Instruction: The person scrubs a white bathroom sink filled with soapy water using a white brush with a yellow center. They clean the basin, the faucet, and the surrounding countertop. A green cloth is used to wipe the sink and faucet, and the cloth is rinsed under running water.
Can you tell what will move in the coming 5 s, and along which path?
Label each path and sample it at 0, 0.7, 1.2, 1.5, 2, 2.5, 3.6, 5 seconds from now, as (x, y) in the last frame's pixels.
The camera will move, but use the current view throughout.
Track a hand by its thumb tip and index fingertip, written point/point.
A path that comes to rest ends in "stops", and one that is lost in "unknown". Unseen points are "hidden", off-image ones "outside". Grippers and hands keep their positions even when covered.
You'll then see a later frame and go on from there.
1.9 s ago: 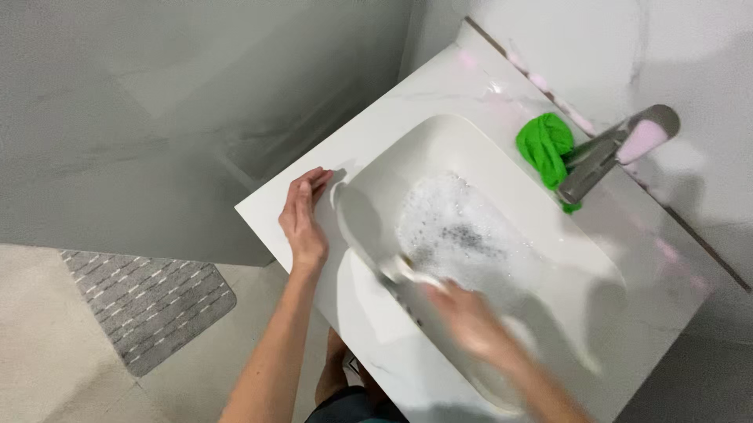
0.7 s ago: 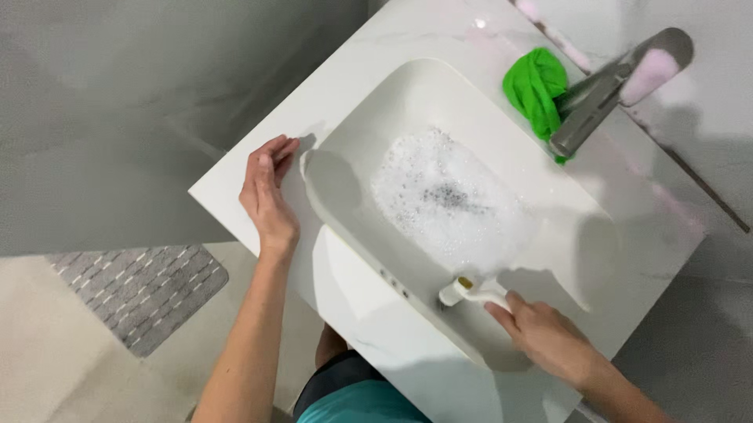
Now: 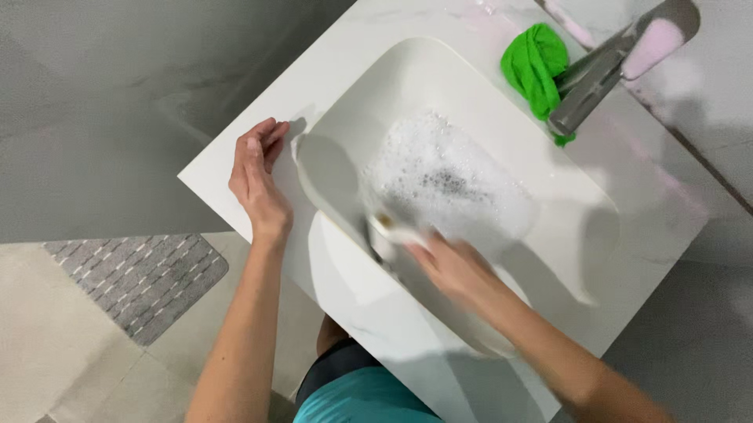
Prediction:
white scrub brush with yellow center: (398, 233) (401, 252) (424, 272) (398, 260) (422, 277) (392, 258) (412, 257) (417, 157)
left hand: (248, 139)/(272, 122) (243, 136)/(268, 120) (262, 135)/(279, 125) (282, 138)/(292, 130) (301, 144)/(308, 138) (302, 144)/(311, 139) (289, 138)/(297, 132) (300, 138)/(299, 126)
right hand: (417, 252)/(429, 254) (421, 267)/(421, 280) (439, 282)/(436, 276) (413, 275)/(418, 270) (436, 289)/(448, 287) (411, 268)/(427, 264) (430, 269)/(420, 266) (432, 171)/(447, 175)

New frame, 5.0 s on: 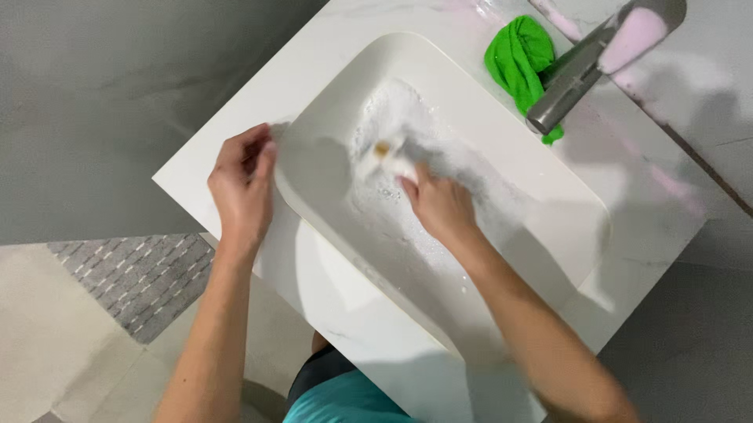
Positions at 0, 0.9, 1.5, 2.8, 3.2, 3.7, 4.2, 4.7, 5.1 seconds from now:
white scrub brush with yellow center: (393, 162) (336, 162) (327, 162) (341, 120) (376, 205) (422, 251) (448, 268) (443, 258) (426, 246)
left hand: (268, 147)/(267, 134) (235, 137)/(252, 135) (234, 141)/(251, 131) (236, 141)/(254, 129) (233, 135)/(252, 122) (226, 134)/(246, 124) stops
right hand: (408, 176)/(425, 179) (346, 188)/(350, 192) (334, 169)/(335, 203) (341, 152)/(352, 178) (394, 219)/(412, 229) (435, 259)/(456, 261) (461, 276)/(469, 280) (444, 258)/(451, 273) (437, 259)/(445, 277)

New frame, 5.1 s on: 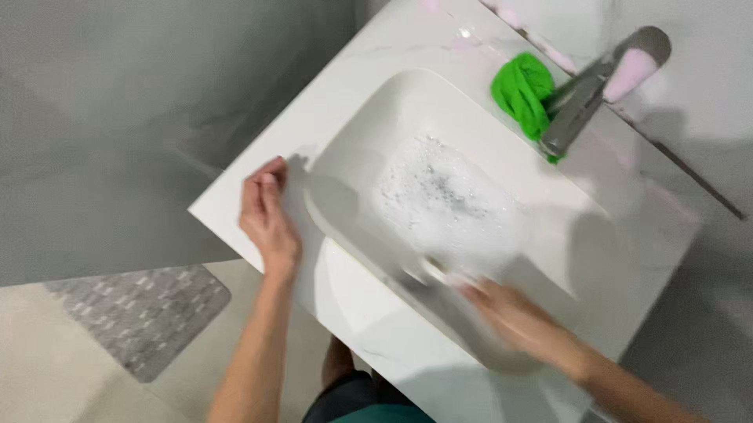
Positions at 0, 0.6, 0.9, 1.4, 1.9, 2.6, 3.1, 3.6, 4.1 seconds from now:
white scrub brush with yellow center: (445, 274) (481, 288) (365, 188) (370, 196) (377, 214) (441, 162) (426, 128) (389, 184) (423, 144)
left hand: (267, 174)/(283, 165) (275, 174)/(289, 165) (275, 176)/(290, 165) (273, 176)/(288, 166) (271, 170)/(287, 160) (268, 166)/(285, 157) (272, 169)/(289, 159) (276, 168)/(293, 158) (287, 173)/(302, 163)
right hand: (457, 286)/(463, 304) (487, 295)/(495, 312) (391, 225)/(402, 241) (392, 223)/(401, 236) (403, 240)/(412, 257) (436, 181)/(444, 199) (410, 152)/(411, 177) (396, 184)/(405, 205) (410, 171)/(414, 192)

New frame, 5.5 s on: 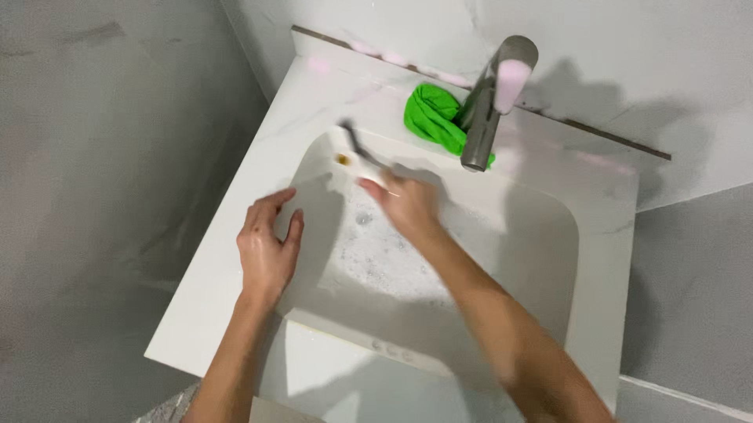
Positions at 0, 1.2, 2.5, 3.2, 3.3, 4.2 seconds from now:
white scrub brush with yellow center: (358, 168) (366, 159) (365, 185) (381, 199) (391, 208) (416, 253)
left hand: (295, 214)/(289, 192) (284, 182)/(302, 131) stops
right hand: (372, 192)/(394, 181) (379, 184)/(404, 205) (376, 205)/(407, 216) (376, 209)/(403, 212) (382, 215)/(410, 220) (417, 242)/(443, 274)

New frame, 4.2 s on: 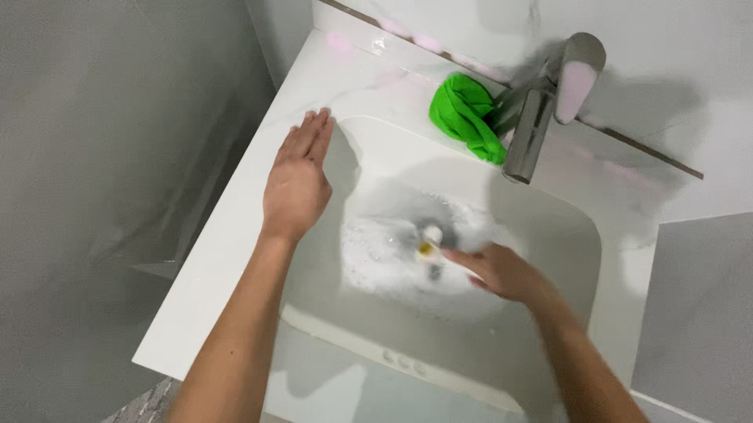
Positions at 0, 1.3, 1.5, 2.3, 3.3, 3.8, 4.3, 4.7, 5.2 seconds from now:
white scrub brush with yellow center: (439, 257) (424, 221) (376, 193) (394, 209) (368, 231) (344, 258) (361, 266) (359, 280) (444, 266)
left hand: (301, 171)/(327, 119) (305, 170)/(328, 119) (305, 171)/(329, 120) (303, 172)/(327, 118) (302, 171)/(331, 120) (303, 168)/(333, 119) (306, 165)/(334, 117) (305, 166)/(333, 116) (406, 278)/(386, 212)
right hand: (441, 246)/(467, 281) (420, 214)/(440, 244) (386, 200)/(413, 229) (394, 205)/(422, 235) (382, 239)/(411, 265) (362, 263)/(399, 286) (382, 271)/(410, 302) (383, 286)/(396, 313) (456, 281)/(472, 315)

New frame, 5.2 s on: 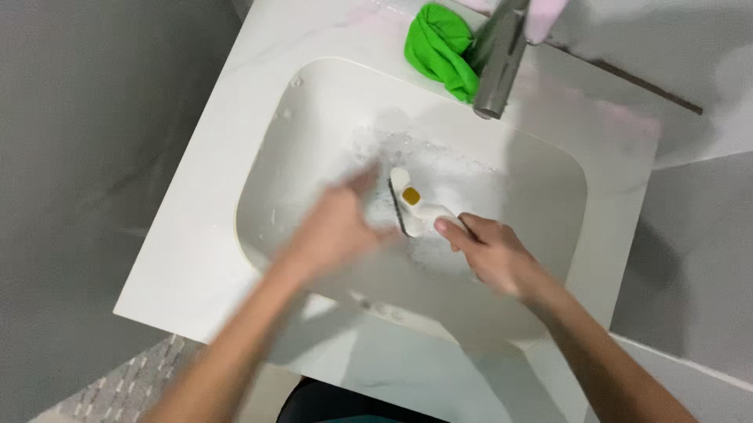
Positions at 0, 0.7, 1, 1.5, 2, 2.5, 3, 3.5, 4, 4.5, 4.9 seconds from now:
white scrub brush with yellow center: (426, 210) (438, 219) (320, 215) (349, 250) (352, 245) (414, 255) (421, 248) (435, 236) (355, 242) (340, 239) (332, 240)
left hand: (387, 225)/(363, 159) (324, 214)/(326, 167) (251, 178)/(274, 151) (248, 178)/(280, 143) (259, 178)/(287, 145) (397, 268)/(394, 209) (399, 257)/(405, 201) (306, 205)/(295, 156) (243, 178)/(269, 148) stops
right hand: (437, 224)/(456, 257) (446, 225)/(470, 228) (333, 225)/(362, 223) (375, 267)/(397, 253) (373, 266)/(396, 261) (422, 274)/(448, 285) (425, 270)/(455, 284) (447, 250)/(474, 256) (382, 256)/(401, 252) (370, 262)/(391, 255) (369, 259)/(395, 270)

